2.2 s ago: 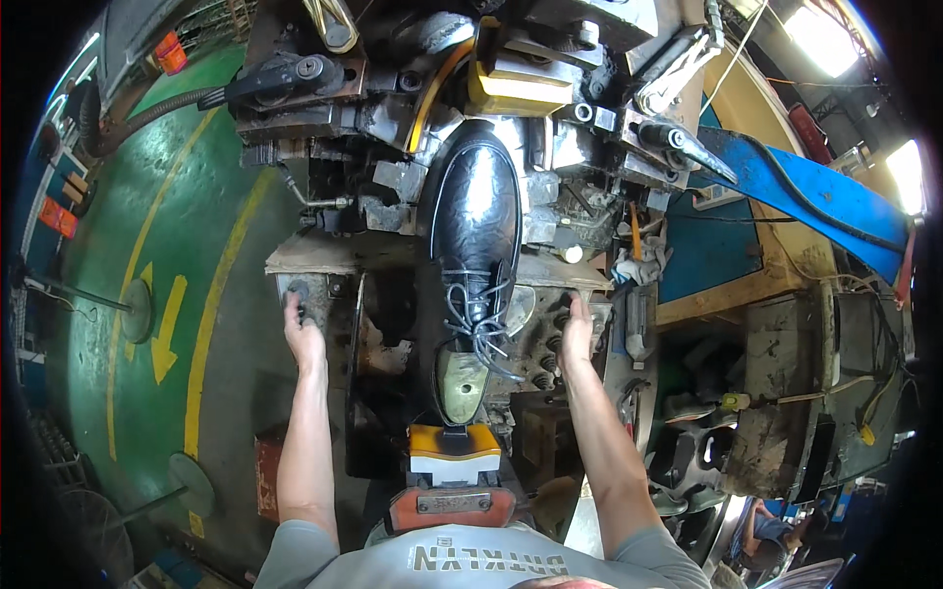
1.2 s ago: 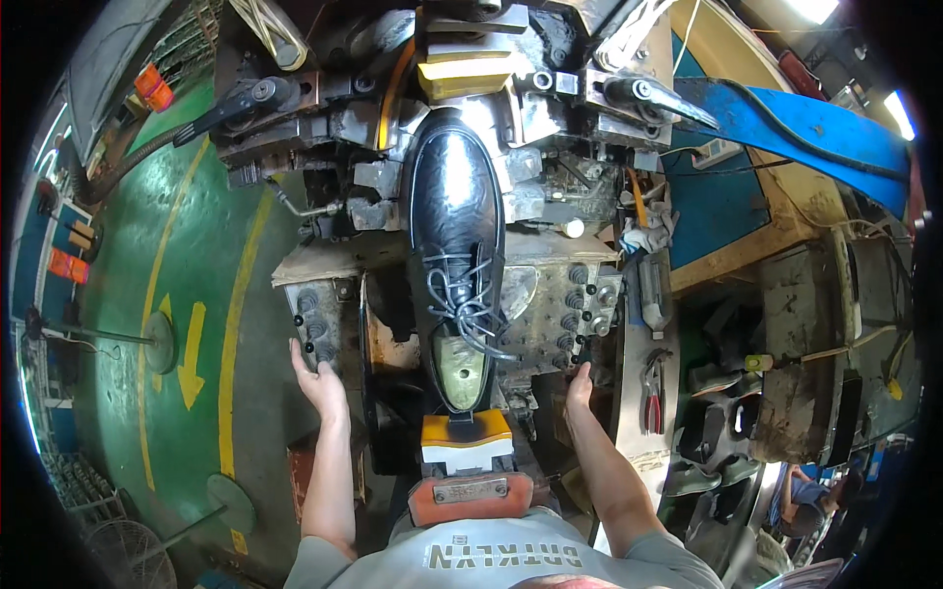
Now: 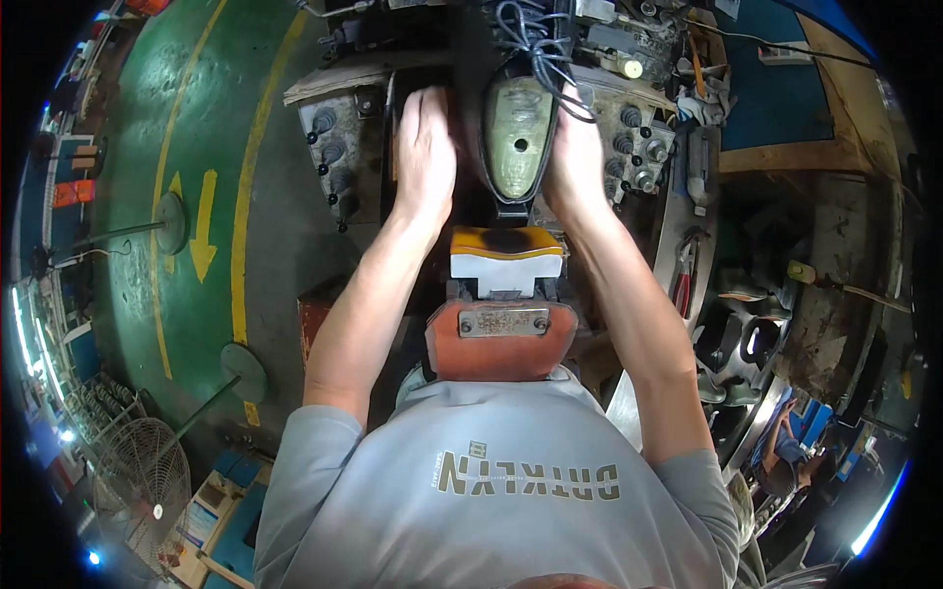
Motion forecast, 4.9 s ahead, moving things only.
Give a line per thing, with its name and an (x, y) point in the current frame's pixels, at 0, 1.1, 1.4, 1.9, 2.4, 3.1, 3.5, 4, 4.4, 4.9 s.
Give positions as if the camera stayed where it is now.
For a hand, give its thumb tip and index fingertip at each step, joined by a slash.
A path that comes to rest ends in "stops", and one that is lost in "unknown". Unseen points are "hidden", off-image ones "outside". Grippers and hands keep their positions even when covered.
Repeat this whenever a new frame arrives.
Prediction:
black leather shoe on a last: hidden (326, 347) (546, 374) (678, 436) (679, 473) (656, 496) stops
black leather shoe on a last: (523, 52) (528, 76) (528, 76) hidden hidden hidden hidden hidden hidden hidden
black laced leather shoe upper: hidden hidden hidden (686, 428) (686, 428) (687, 456) (705, 407) (666, 431) (673, 429) (665, 418)
green shoe last: hidden hidden hidden (694, 398) (694, 398) (694, 398) (693, 408) (689, 419) (684, 431) (664, 435)
left hand: (434, 94)/(455, 102) (359, 425)/(337, 340) (579, 462)/(584, 360) (731, 473)/(738, 450) (711, 492)/(715, 476) (686, 466)/(690, 459) (690, 446)/(696, 438) (694, 413)/(691, 418) (692, 409)/(694, 414) (675, 407)/(678, 412)
right hand: (570, 89)/(540, 91) (645, 292)/(635, 296) (590, 464)/(618, 389) (641, 443)/(678, 444) (659, 469)/(664, 473) (686, 454)/(681, 449) (711, 405)/(712, 405) (701, 466)/(698, 453) (707, 475)/(709, 459) (713, 441)/(712, 433)

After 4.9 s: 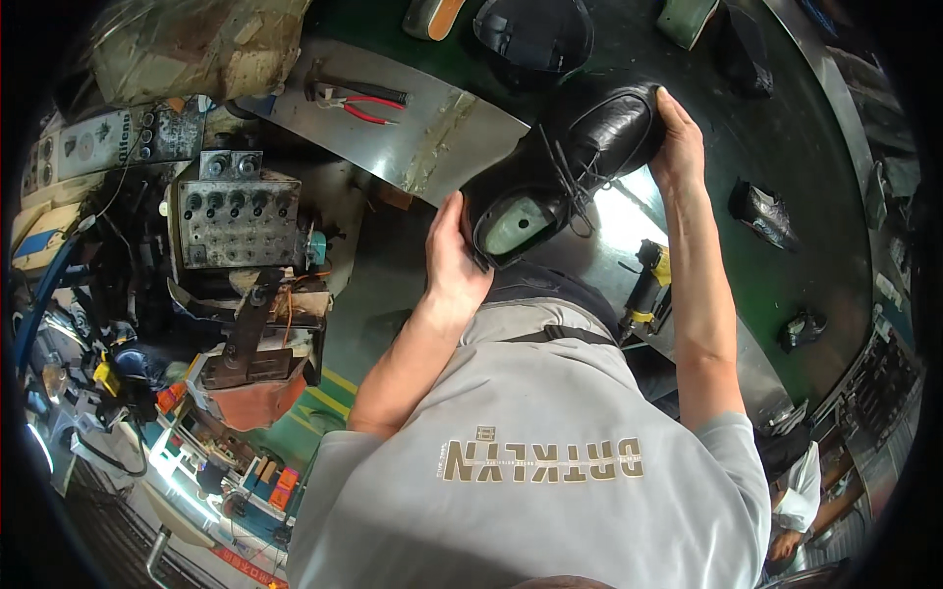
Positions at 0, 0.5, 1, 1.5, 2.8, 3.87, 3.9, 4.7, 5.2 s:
black laced leather shoe upper: (567, 165) (475, 228) (254, 314) (191, 346) (165, 320) (165, 318) (164, 319) (175, 306) (175, 306)
green shoe last: (516, 225) (472, 363) (283, 424) (229, 408) (194, 352) (198, 345) (198, 346) (222, 332) (222, 332)
left hand: (460, 196)/(484, 184) (399, 219)/(428, 236) (201, 348)/(219, 334) (169, 388)/(165, 372) (154, 355)/(155, 339) (160, 350)/(159, 334) (161, 349)/(160, 332) (185, 365)/(182, 361) (244, 366)/(236, 367)
right hand: (662, 92)/(647, 86) (475, 88)/(461, 97) (150, 252)/(166, 255) (153, 323)/(161, 321) (138, 307)/(146, 313) (142, 311)/(150, 316) (140, 316)/(148, 321) (151, 257)/(158, 247) (217, 163)/(234, 160)

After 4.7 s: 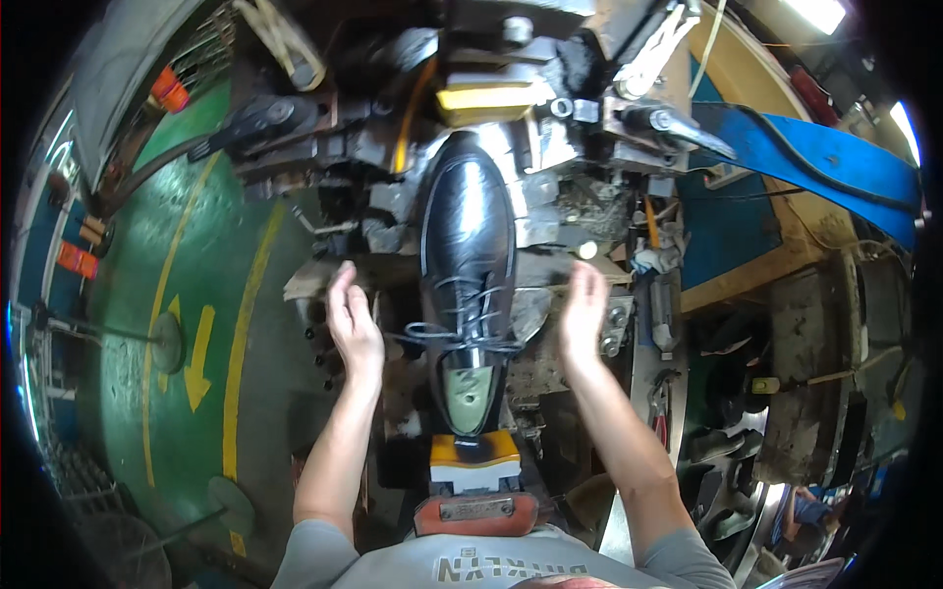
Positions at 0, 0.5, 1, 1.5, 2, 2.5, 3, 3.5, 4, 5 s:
black leather shoe on a last: hidden hidden hidden hidden hidden hidden (346, 472) (560, 532) (672, 588) outside
black laced leather shoe upper: (469, 277) (469, 277) (469, 277) (469, 277) (470, 278) (464, 326) (464, 326) (464, 326) hidden hidden
left hand: (356, 289)/(351, 270) (318, 341)/(304, 320) (321, 354)/(291, 334) (317, 358)/(294, 339) (403, 327)/(421, 311) (488, 478)/(481, 449) (354, 519)/(354, 463) (572, 587)/(580, 520) (673, 573)/(672, 563) outside/(701, 587)
right hand: (584, 270)/(576, 265) (606, 300)/(596, 307) (602, 371)/(585, 384) (609, 374)/(597, 383) (520, 325)/(499, 323) (589, 381)/(561, 381) (610, 420)/(586, 418) outside/(602, 528) outside (732, 562)/(724, 565)

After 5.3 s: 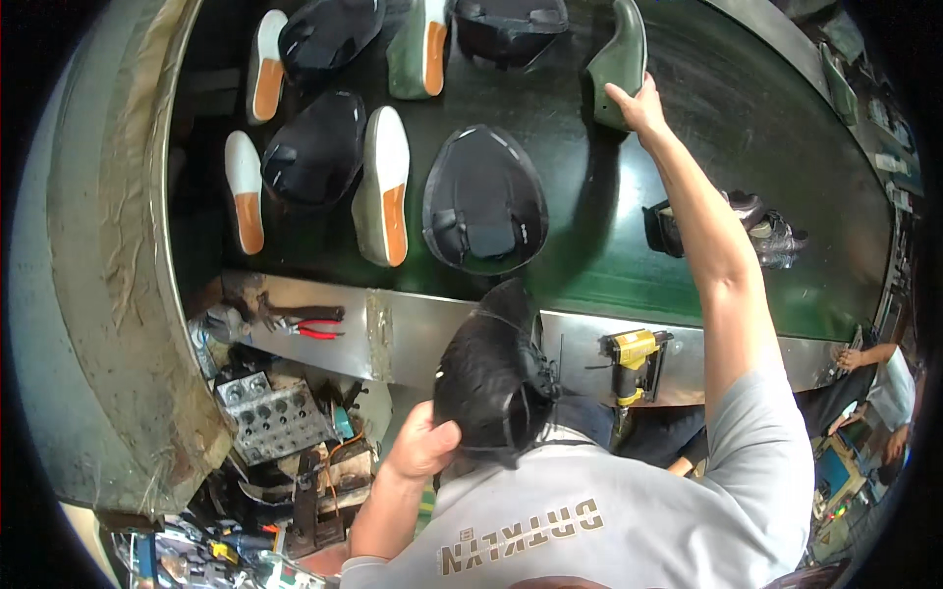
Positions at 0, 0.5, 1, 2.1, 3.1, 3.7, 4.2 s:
black laced leather shoe upper: (494, 375) (397, 433) (490, 394) (468, 392) (286, 560) (262, 556) (248, 541)
green shoe last: (619, 66) (587, 225) hidden (473, 432) (343, 586) (301, 567) (278, 545)
left hand: (453, 432)/(478, 391) (437, 450)/(433, 428) (406, 419)/(421, 415) (423, 424)/(436, 422) (291, 549)/(299, 545) (267, 556)/(261, 548) (254, 539)/(250, 531)
right hand: (607, 90)/(633, 77) (591, 170)/(612, 149) (603, 281)/(579, 265) (499, 269)/(487, 265) (226, 518)/(239, 515) (237, 526)/(245, 522) (229, 513)/(232, 517)

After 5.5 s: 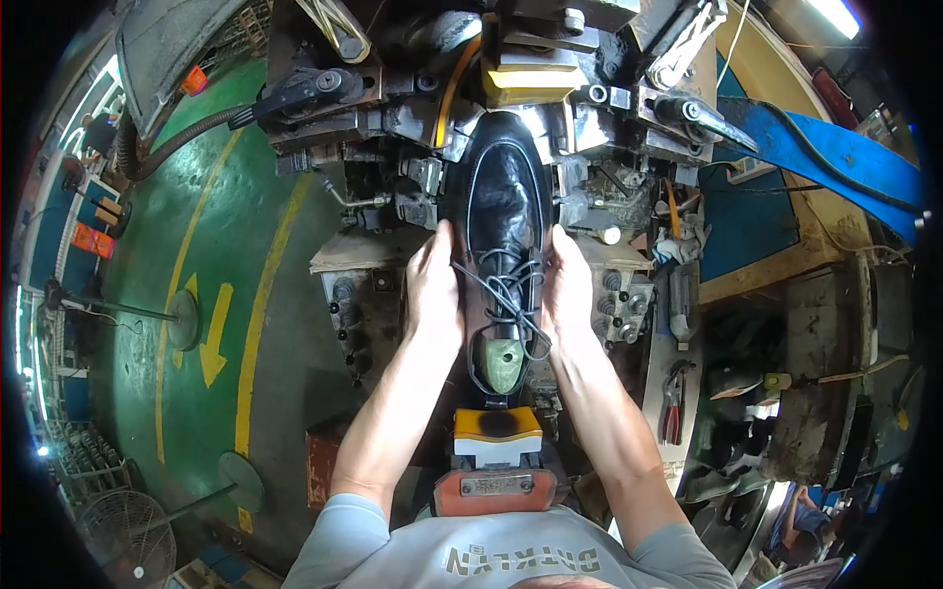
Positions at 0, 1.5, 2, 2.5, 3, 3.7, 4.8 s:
black laced leather shoe upper: (501, 250) (500, 254) (500, 254) (500, 254) (500, 254) (500, 258) (504, 283)
left hand: (440, 225)/(466, 224) (369, 274)/(367, 260) (337, 316)/(318, 291) (341, 313)/(323, 281) (352, 334)/(331, 294) (444, 284)/(471, 280) (483, 442)/(479, 434)
right hand: (554, 232)/(547, 237) (628, 269)/(625, 270) (623, 294)/(608, 295) (628, 344)/(610, 339) (615, 370)/(597, 377) (551, 276)/(519, 275) (614, 383)/(599, 386)

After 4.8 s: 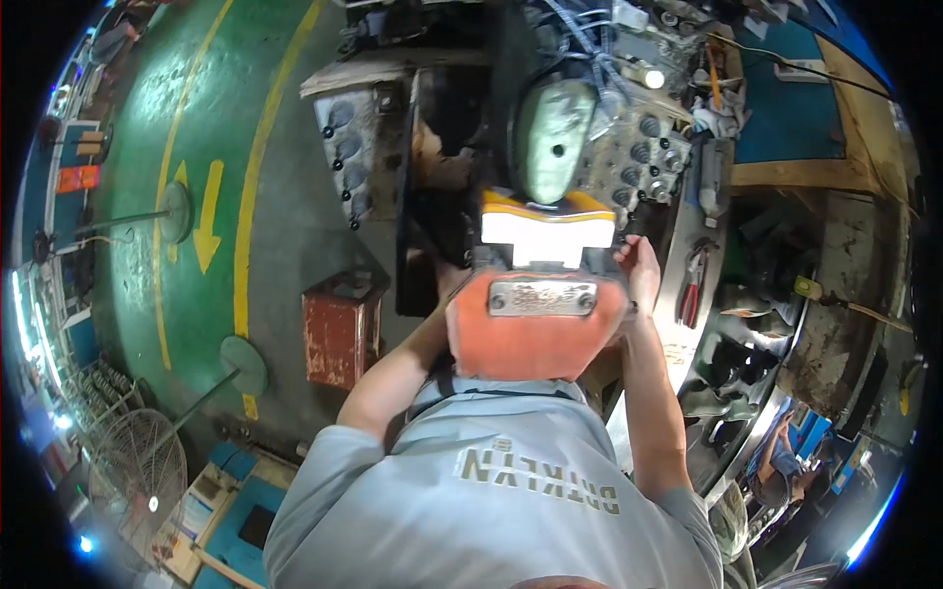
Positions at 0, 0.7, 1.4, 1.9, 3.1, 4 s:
black laced leather shoe upper: (442, 228) (374, 382) (706, 431) (693, 471) (650, 498) (650, 498)
black laced leather shoe upper: hidden hidden (669, 455) (669, 455) (688, 408) (676, 439)
green shoe last: hidden hidden (700, 406) (700, 406) (692, 414) (676, 438)
left hand: (496, 291)/(490, 282) (390, 454)/(370, 353) (729, 452)/(733, 434) (704, 497)/(718, 472) (681, 443)/(685, 435) (693, 421)/(694, 425)
right hand: (646, 237)/(629, 238) (658, 326)/(638, 317) (664, 462)/(695, 460) (671, 480)/(677, 485) (715, 413)/(715, 415) (709, 484)/(709, 468)

